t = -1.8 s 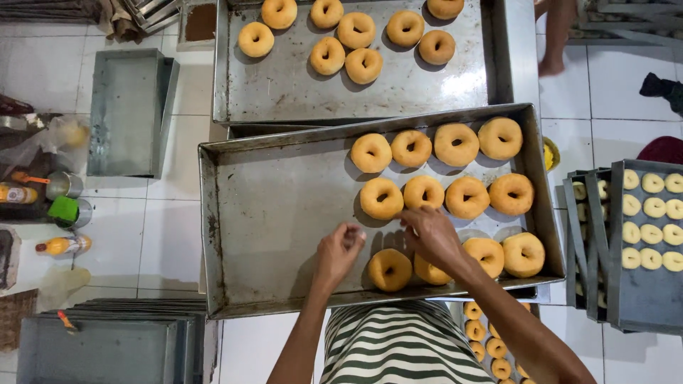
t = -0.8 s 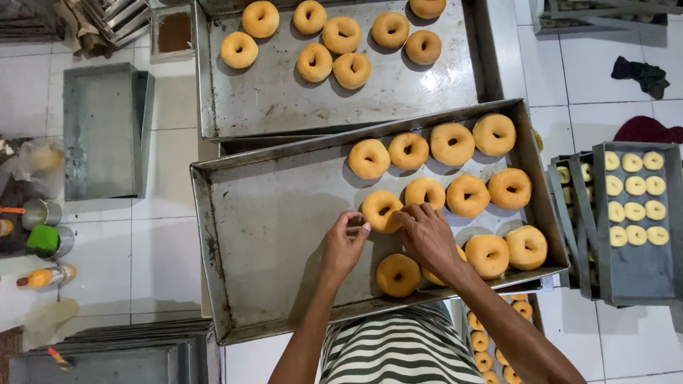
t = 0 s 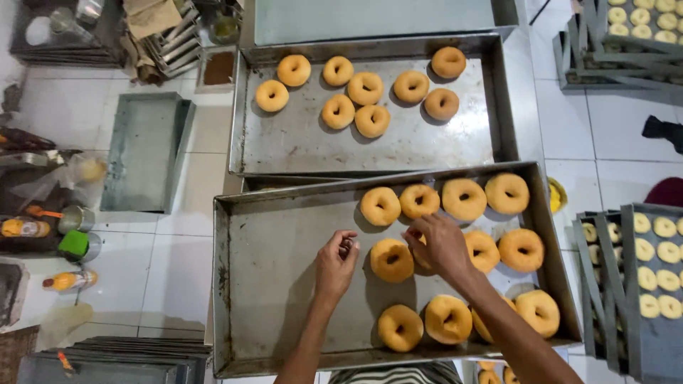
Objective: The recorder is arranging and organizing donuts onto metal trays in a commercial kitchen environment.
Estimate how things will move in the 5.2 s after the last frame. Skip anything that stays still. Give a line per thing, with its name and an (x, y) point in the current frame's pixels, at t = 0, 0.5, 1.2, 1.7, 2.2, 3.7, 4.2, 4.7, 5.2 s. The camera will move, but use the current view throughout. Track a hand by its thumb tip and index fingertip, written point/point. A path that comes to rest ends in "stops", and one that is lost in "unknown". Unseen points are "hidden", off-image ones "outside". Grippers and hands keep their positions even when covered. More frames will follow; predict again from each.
golden ring donut: (371, 121) (371, 121) (371, 125) (376, 131) (373, 131) (333, 200) (337, 206) (338, 206) (335, 196)
left hand: (358, 243)/(354, 234) (359, 214)/(356, 214) (358, 138)/(353, 135) (360, 123)/(352, 119) (357, 131)/(356, 131) (314, 206)/(307, 205) (320, 215)/(312, 213) (324, 216)/(317, 217) (323, 215)/(317, 217)
right hand: (407, 235)/(413, 233) (392, 135)/(385, 125) (384, 139)/(380, 124) (395, 123)/(392, 112) (390, 121)/(386, 114) (352, 194)/(349, 183) (352, 201)/(351, 192) (353, 222)/(348, 197) (365, 205)/(365, 191)

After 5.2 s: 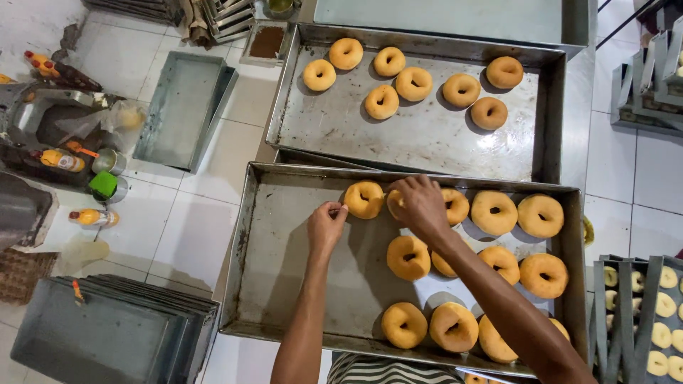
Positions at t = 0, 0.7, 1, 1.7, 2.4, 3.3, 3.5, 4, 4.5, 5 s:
browned ring donut: (489, 113) (489, 113) (489, 113) (482, 109) (448, 118) (443, 113) (439, 107) (412, 97) (344, 145) (325, 182)
left hand: (346, 205)/(339, 207) (348, 199)/(340, 200) (378, 173)/(370, 172) (448, 123)/(438, 120) (433, 118)/(421, 118) (435, 109)/(425, 114) (431, 100)/(421, 105) (400, 87)/(391, 90) (328, 139)/(327, 142) (310, 179)/(304, 183)
right hand: (391, 203)/(393, 189) (476, 163)/(480, 156) (510, 130)/(512, 124) (496, 102)/(500, 98) (480, 108)/(474, 106) (469, 107)/(466, 102) (469, 101)/(465, 98) (443, 95)/(441, 90) (376, 149)/(368, 140) (350, 185)/(343, 176)

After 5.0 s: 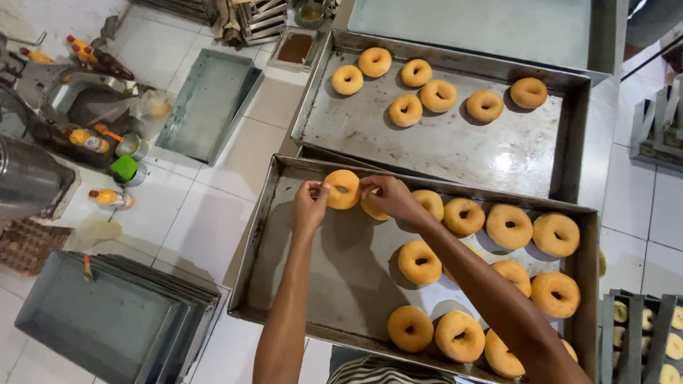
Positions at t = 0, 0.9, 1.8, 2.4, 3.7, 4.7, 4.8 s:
golden ring donut: (404, 110) (404, 110) (406, 108) (394, 124) (358, 103) (301, 187) (299, 185)
left hand: (327, 184)/(321, 187) (324, 186)/(318, 187) (328, 138)/(323, 139) (376, 110)/(369, 107) (342, 103)/(335, 94) (295, 203)/(293, 199) (295, 201)/(293, 197)
right hand: (367, 195)/(361, 185) (376, 178)/(384, 176) (403, 117)/(400, 101) (416, 114)/(413, 107) (381, 102)/(377, 94) (314, 182)/(304, 158) (313, 183)/(302, 158)

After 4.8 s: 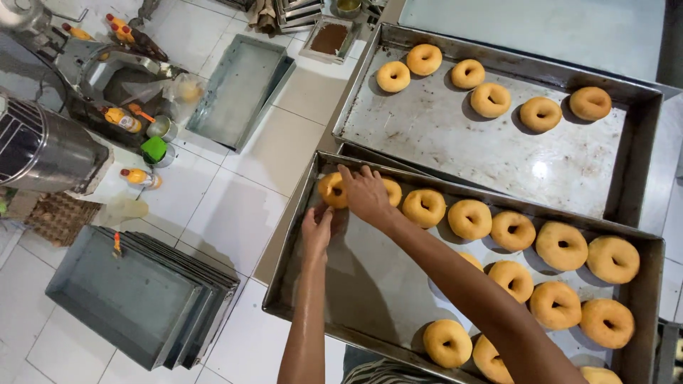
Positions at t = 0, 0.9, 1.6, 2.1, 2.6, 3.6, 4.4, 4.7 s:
browned ring donut: (391, 193) (376, 190) (371, 195) stops
golden ring donut: (540, 114) (540, 114) (540, 114) (540, 114) (540, 114) (535, 108) (468, 189) (425, 239)
left hand: (331, 209)/(328, 203) (330, 202)/(324, 199) (409, 175)/(408, 183) (463, 131)/(456, 127) (466, 118)/(458, 122) (501, 102)/(492, 94) (452, 192)/(448, 179) (412, 237)/(406, 226)
right hand: (353, 191)/(343, 164) (385, 205)/(388, 199) (481, 184)/(489, 186) (613, 131)/(601, 132) (561, 118)/(565, 119) (538, 110)/(553, 96) (490, 195)/(494, 175) (453, 248)/(450, 231)

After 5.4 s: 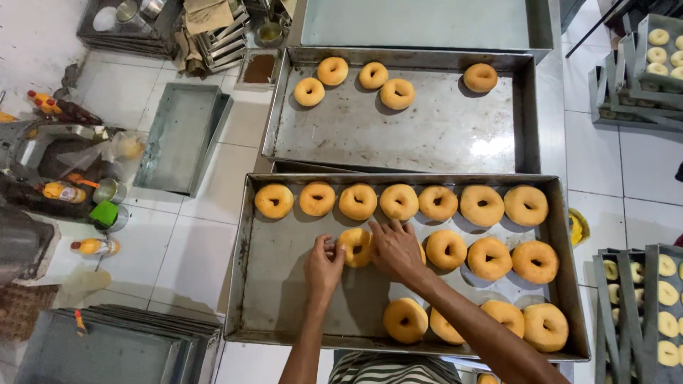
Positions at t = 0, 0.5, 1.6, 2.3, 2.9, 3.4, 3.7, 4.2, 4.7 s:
golden ring donut: (397, 94) (397, 94) (397, 94) (397, 94) (397, 94) (397, 94) (400, 92) (396, 109) (387, 138)
left hand: (344, 247)/(331, 237) (341, 247)/(329, 237) (338, 246)/(330, 237) (338, 248)/(330, 239) (313, 204)/(306, 197) (309, 122)/(304, 126) (314, 115)/(311, 119) (344, 101)/(339, 103) (369, 121)/(361, 120)
right hand: (375, 251)/(372, 221) (383, 241)/(377, 219) (408, 253)/(400, 235) (432, 246)/(426, 231) (423, 183)/(417, 167) (388, 129)/(386, 122) (397, 99)/(398, 82) (390, 112)/(393, 100) (391, 125)/(395, 126)

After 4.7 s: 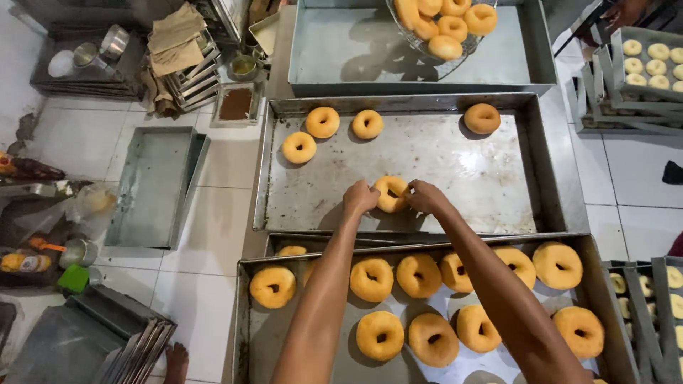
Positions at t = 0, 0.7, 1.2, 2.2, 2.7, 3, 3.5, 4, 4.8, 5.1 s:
golden ring donut: (391, 193) (390, 195) (387, 271) outside outside outside outside outside stops
golden ring donut: hidden hidden hidden hidden hidden (422, 237) (422, 237) (422, 237) (421, 206) (424, 203)
left hand: (377, 190)/(366, 188) (376, 194)/(368, 192) (367, 279)/(363, 270) outside outside outside outside outside outside/(372, 383) (382, 373)/(372, 360)
right hand: (404, 197)/(407, 194) (419, 203)/(414, 192) (434, 293)/(418, 274) outside outside outside outside outside (435, 203)/(443, 182) (433, 197)/(440, 184)

